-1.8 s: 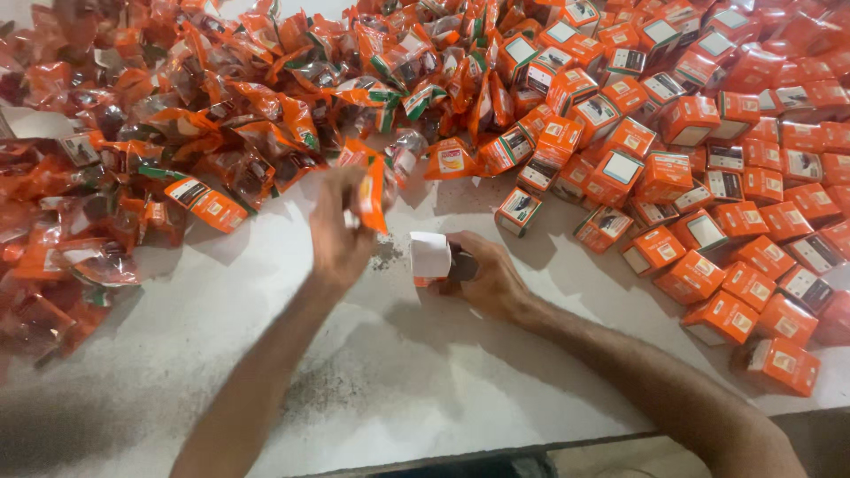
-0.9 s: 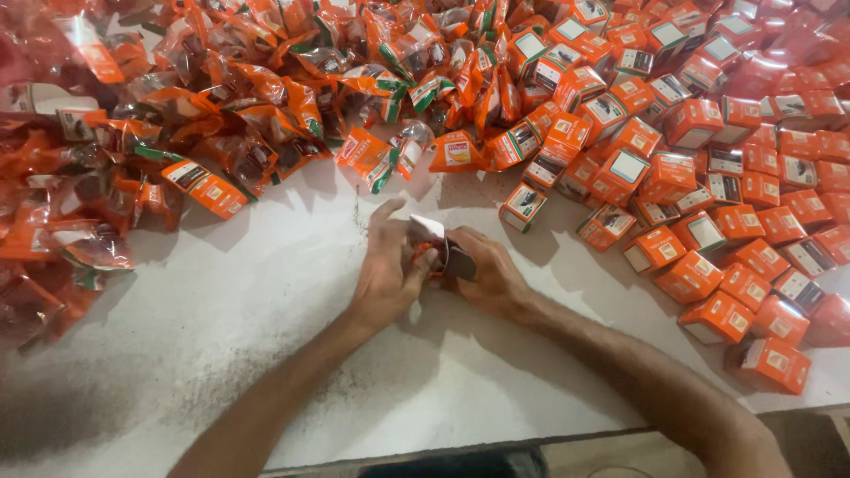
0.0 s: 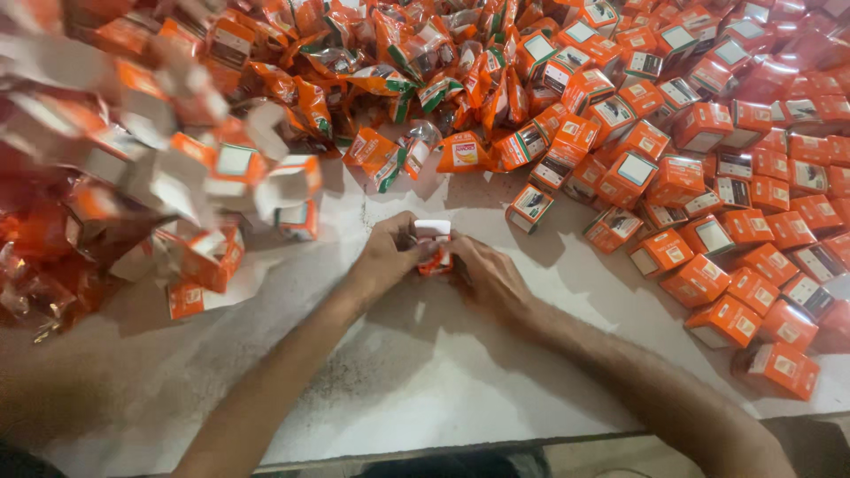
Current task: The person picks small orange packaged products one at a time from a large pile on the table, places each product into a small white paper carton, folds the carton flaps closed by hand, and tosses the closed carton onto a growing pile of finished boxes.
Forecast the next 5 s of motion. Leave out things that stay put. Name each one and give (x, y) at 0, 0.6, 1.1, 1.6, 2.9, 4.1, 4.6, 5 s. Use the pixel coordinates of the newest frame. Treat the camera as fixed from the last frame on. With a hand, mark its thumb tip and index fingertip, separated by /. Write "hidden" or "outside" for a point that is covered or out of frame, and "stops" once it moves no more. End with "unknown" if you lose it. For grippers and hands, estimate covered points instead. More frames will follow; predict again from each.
small orange and white carton: hidden (375, 219) (375, 219) (387, 222) (446, 245) (420, 305) (233, 301) (176, 259)
left hand: (434, 244)/(436, 234) (434, 269)/(437, 251) (416, 284)/(428, 270) (398, 238)/(392, 213) (288, 50)/(262, 47) (360, 346)/(345, 285) (233, 332)/(172, 268) (171, 275)/(141, 233)
right hand: (451, 275)/(443, 246) (452, 275)/(463, 237) (449, 280)/(443, 231) (442, 279)/(460, 210) (439, 267)/(447, 224) (428, 327)/(408, 282) (235, 327)/(225, 276) (192, 291)/(169, 234)

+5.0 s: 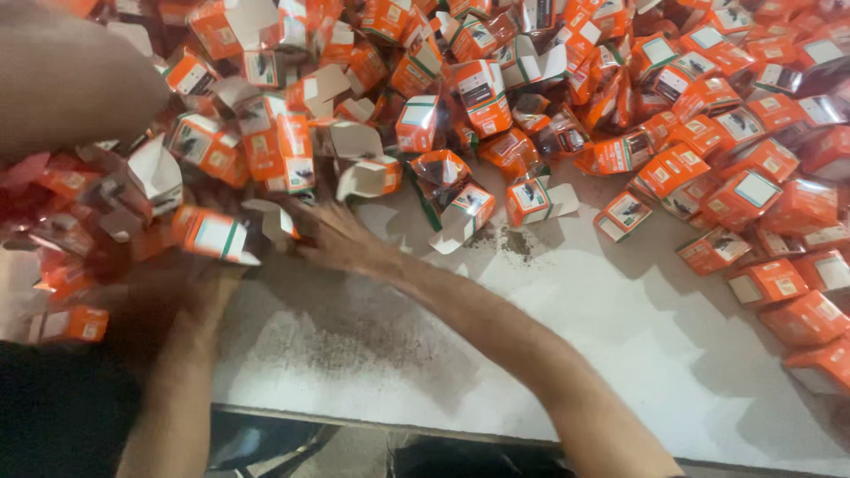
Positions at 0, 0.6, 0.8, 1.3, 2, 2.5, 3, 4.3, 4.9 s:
small orange and white carton: (272, 220) (594, 121) (498, 253) (550, 182) (506, 269) (510, 270) (504, 273) (508, 277) (641, 194)
orange plastic product packet: hidden (447, 181) (447, 181) (447, 181) (474, 220) (522, 287) (509, 275) hidden hidden
left hand: (262, 235)/(243, 193) (310, 171)/(290, 160) (440, 311)/(449, 263) (353, 189)/(351, 175) (459, 243)/(460, 220) (504, 305)/(518, 272) (505, 275)/(502, 259) (506, 294)/(508, 275) (511, 271)/(513, 241)
right hand: (283, 252)/(271, 197) (566, 154)/(608, 108) (498, 269)/(514, 220) (538, 209)/(553, 188) (512, 301)/(516, 262) (521, 299)/(519, 262) (514, 309)/(526, 255) (518, 304)/(537, 269) (589, 242)/(647, 211)

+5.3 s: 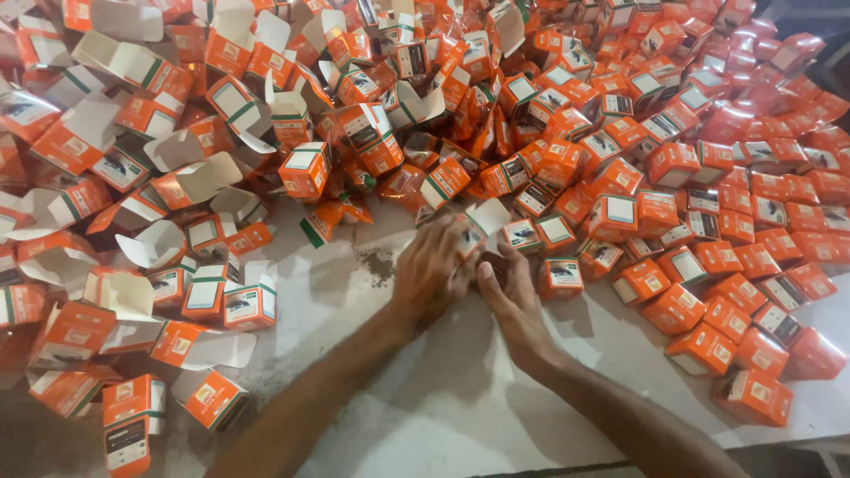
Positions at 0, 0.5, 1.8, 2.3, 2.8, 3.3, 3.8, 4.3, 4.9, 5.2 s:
small orange and white carton: (478, 231) (434, 296) (428, 301) (426, 308) (423, 299) (421, 304) (426, 312) (427, 310) (497, 222) hidden
orange plastic product packet: (333, 219) (322, 211) (429, 305) (420, 316) (415, 297) hidden hidden hidden hidden hidden
small orange and white carton: (445, 183) (445, 183) (445, 183) (445, 183) (445, 183) (445, 183) (445, 183) (445, 183) (445, 183) (444, 242)
left hand: (473, 262)/(464, 231) (362, 239)/(354, 207) (426, 339)/(425, 303) (426, 318)/(426, 295) (421, 300)/(408, 288) (408, 299)/(422, 292) (421, 328)/(428, 300) (418, 324)/(415, 318) (419, 325)/(414, 293) (381, 263)/(387, 215)
right hand: (489, 270)/(492, 251) (438, 321)/(450, 262) (436, 332)/(429, 284) (443, 332)/(435, 283) (445, 331)/(449, 277) (438, 335)/(419, 295) (442, 330)/(445, 296) (441, 334)/(444, 304) (476, 262)/(492, 225) (473, 249)/(457, 209)

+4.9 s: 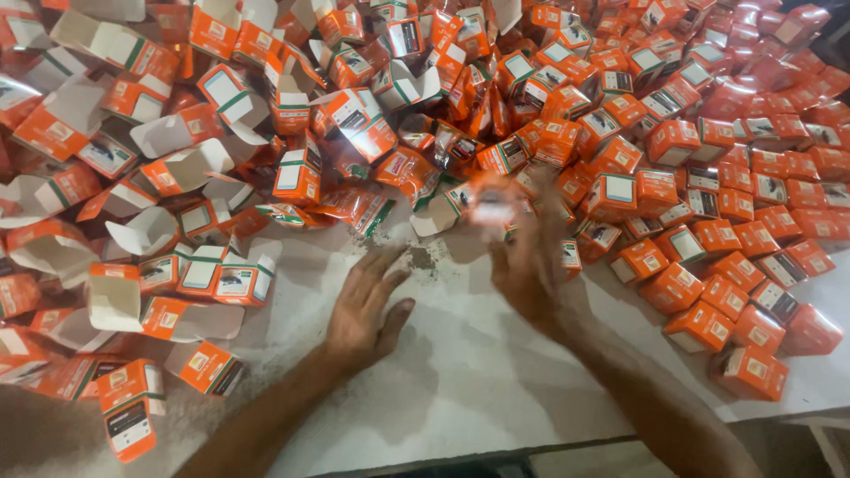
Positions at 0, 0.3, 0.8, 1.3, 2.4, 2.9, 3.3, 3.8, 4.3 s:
small orange and white carton: (441, 211) (441, 224) (420, 260) (441, 278) (421, 267) (420, 273) (431, 275) (431, 276) (533, 154)
orange plastic product packet: (356, 208) (362, 220) (372, 237) (418, 274) (413, 269) hidden hidden hidden hidden
small orange and white carton: (297, 174) (297, 174) (297, 174) (297, 174) (297, 174) (297, 174) (297, 174) (297, 174) (308, 193)
left hand: (417, 308)/(412, 276) (378, 248)/(383, 198) (376, 251)/(373, 219) (412, 307)/(426, 282) (417, 261)/(414, 255) (418, 269)/(421, 261) (413, 299)/(426, 275) (417, 304)/(417, 298) (346, 205)/(313, 165)
right hand: (474, 244)/(489, 206) (471, 232)/(453, 191) (424, 302)/(440, 243) (439, 299)/(434, 259) (442, 297)/(436, 257) (437, 301)/(428, 272) (443, 301)/(454, 269) (439, 303)/(441, 255) (476, 226)/(530, 171)

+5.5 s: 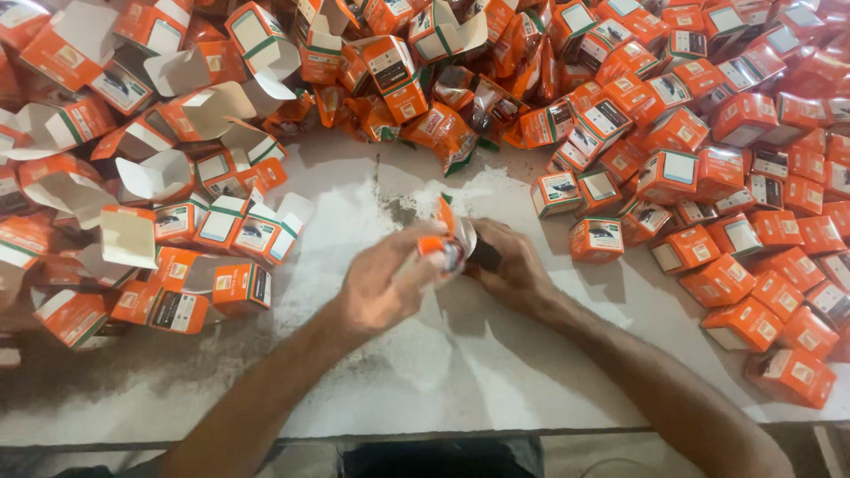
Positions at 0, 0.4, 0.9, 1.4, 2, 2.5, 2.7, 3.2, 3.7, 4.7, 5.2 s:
small orange and white carton: (461, 244) (456, 233) (448, 236) (446, 239) (450, 246) (457, 241) (454, 247) (524, 168) hidden hidden hidden
orange plastic product packet: (440, 244) (456, 233) (448, 241) (443, 243) hidden hidden hidden hidden hidden hidden hidden
small orange and white carton: (266, 236) (266, 236) (266, 236) (266, 236) (266, 236) (266, 236) (266, 236) (408, 197) (460, 227) (447, 241) (441, 240)
orange plastic product packet: (441, 134) (441, 134) (441, 134) (441, 134) (441, 134) (441, 134) (441, 134) (441, 134) (455, 146) (454, 249) (439, 246)
left hand: (438, 251)/(425, 232) (464, 269)/(454, 248) (446, 237)/(430, 214) (425, 232)/(434, 232) (437, 264)/(453, 240) (446, 271)/(449, 258) (401, 266)/(405, 228) (406, 237)/(399, 227) (447, 171)/(465, 128) (451, 271)/(448, 234) (440, 243)/(423, 214)
right hand: (461, 268)/(457, 230) (462, 270)/(455, 219) (463, 271)/(465, 220) (463, 270)/(455, 233) (466, 263)/(479, 233) (464, 268)/(471, 219) (469, 264)/(462, 215) (452, 271)/(477, 200) (470, 257)/(476, 212) (469, 275)/(452, 225) (467, 277)/(456, 226)

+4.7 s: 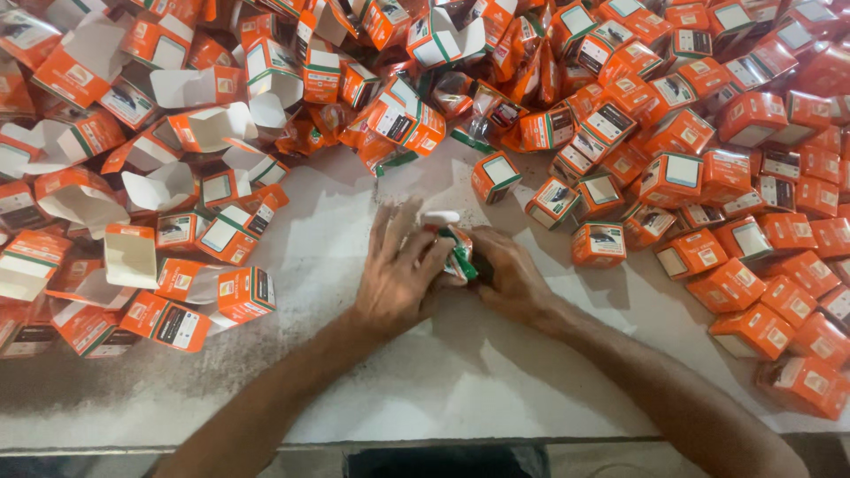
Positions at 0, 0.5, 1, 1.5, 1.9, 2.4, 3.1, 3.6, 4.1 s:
orange plastic product packet: (454, 255) (440, 251) (433, 244) hidden hidden hidden hidden hidden hidden
small orange and white carton: (405, 119) (405, 119) (405, 119) (405, 119) (405, 119) (405, 119) (486, 216) (446, 248) (451, 255)
orange plastic product packet: (381, 150) (381, 150) (381, 150) (381, 150) (381, 150) (381, 150) (381, 150) (392, 171) (373, 164)
left hand: (452, 277)/(448, 240) (441, 248)/(424, 220) (432, 249)/(434, 239) (437, 256)/(448, 237) (448, 270)/(450, 257) (425, 256)/(424, 234) (465, 223)/(471, 170) (375, 202)/(397, 151) (381, 199)/(383, 181)
right hand: (471, 281)/(453, 230) (469, 282)/(457, 231) (461, 282)/(449, 240) (464, 278)/(458, 244) (467, 276)/(475, 239) (453, 255)/(446, 214) (486, 216)/(479, 188) (454, 276)/(460, 226) (454, 276)/(454, 229)

